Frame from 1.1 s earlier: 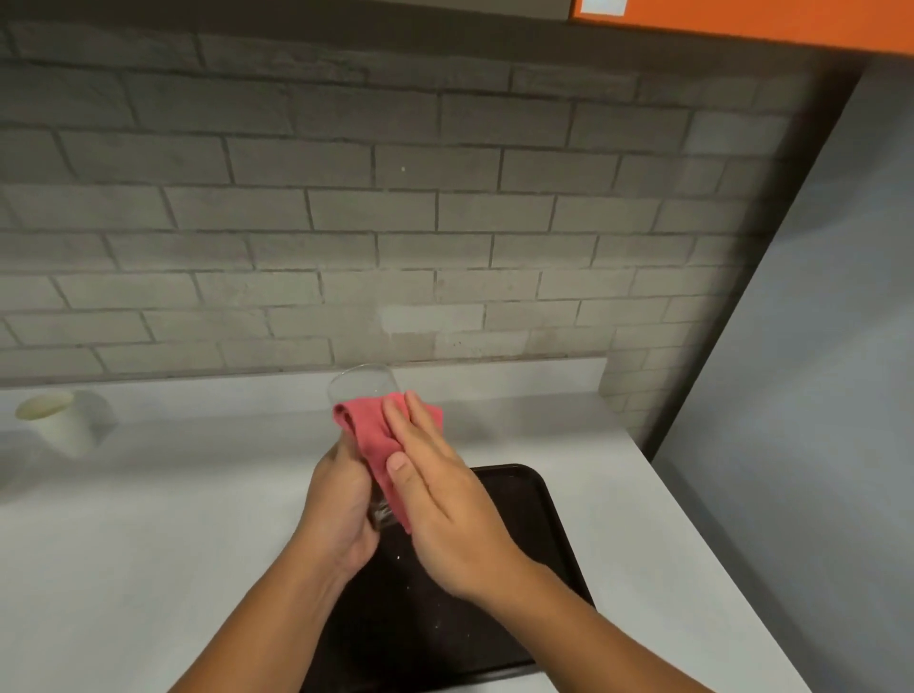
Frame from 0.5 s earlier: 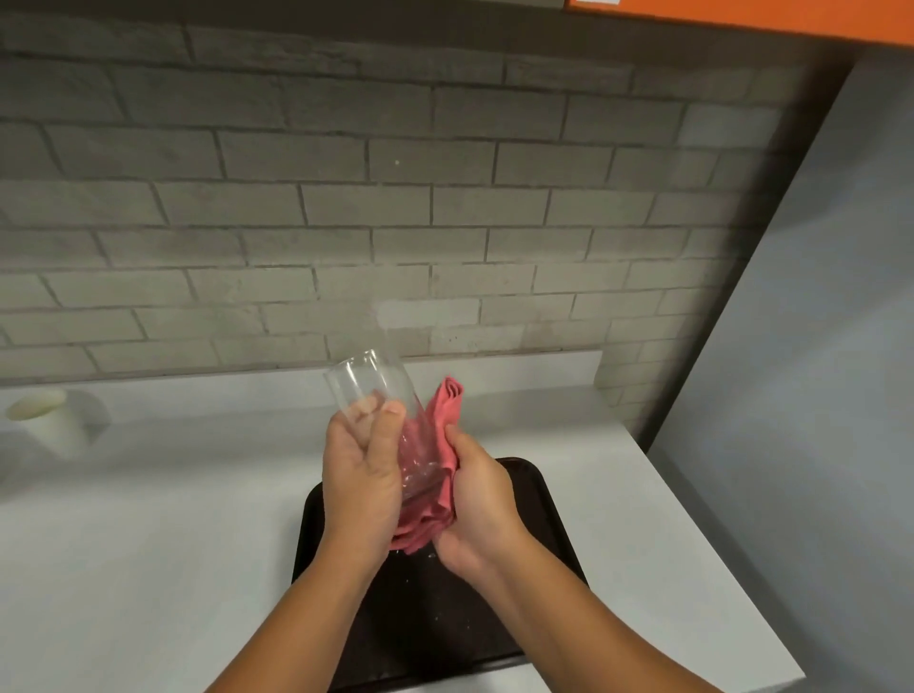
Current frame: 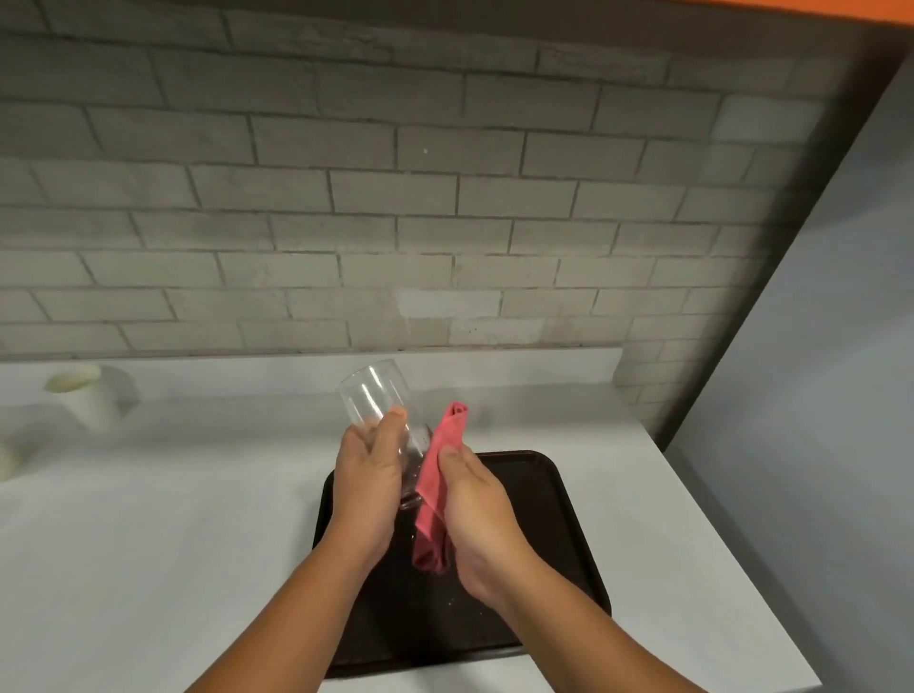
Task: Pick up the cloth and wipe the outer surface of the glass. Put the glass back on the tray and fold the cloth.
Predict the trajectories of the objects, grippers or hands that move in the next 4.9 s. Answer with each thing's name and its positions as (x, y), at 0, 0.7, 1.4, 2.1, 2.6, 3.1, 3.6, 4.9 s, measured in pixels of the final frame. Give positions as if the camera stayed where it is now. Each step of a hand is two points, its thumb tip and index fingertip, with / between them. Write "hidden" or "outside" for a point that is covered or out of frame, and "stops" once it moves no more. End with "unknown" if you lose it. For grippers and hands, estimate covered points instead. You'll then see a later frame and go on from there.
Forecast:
clear drinking glass: (391, 432) (401, 453) (427, 470) (383, 445) (416, 437) (411, 422) (401, 447) (442, 513)
pink cloth: (437, 486) (409, 438) (454, 451) (411, 456) (451, 441) (442, 491) (431, 536) (492, 618)
left hand: (400, 404)/(406, 425) (401, 419)/(438, 412) (431, 423)/(453, 432) (395, 416)/(421, 432) (411, 405)/(441, 421) (429, 406)/(402, 394) (422, 426)/(386, 411) (462, 546)/(434, 497)
right hand: (453, 443)/(426, 432) (417, 444)/(415, 387) (451, 422)/(421, 432) (423, 519)/(389, 448) (450, 404)/(418, 400) (441, 433)/(398, 440) (435, 480)/(405, 483) (478, 611)/(461, 574)

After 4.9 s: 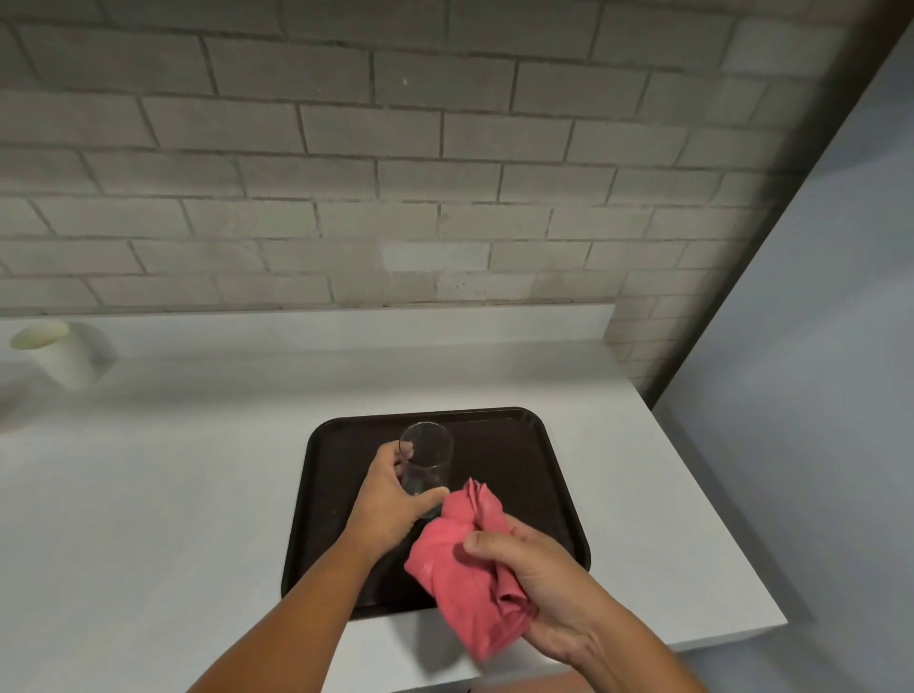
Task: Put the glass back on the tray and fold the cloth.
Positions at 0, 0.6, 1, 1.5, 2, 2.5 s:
pink cloth: (470, 569) (468, 506) (485, 388) (535, 336) (597, 364) (642, 472)
left hand: (446, 499)/(418, 453) (414, 463)/(415, 455) (465, 372)/(479, 374) (525, 312)/(488, 307) (558, 314)/(542, 301) (609, 473)/(610, 437)
right hand: (455, 562)/(441, 527) (460, 497)/(445, 459) (484, 393)/(464, 356) (576, 309)/(567, 295) (672, 336)/(658, 320) (689, 429)/(668, 425)

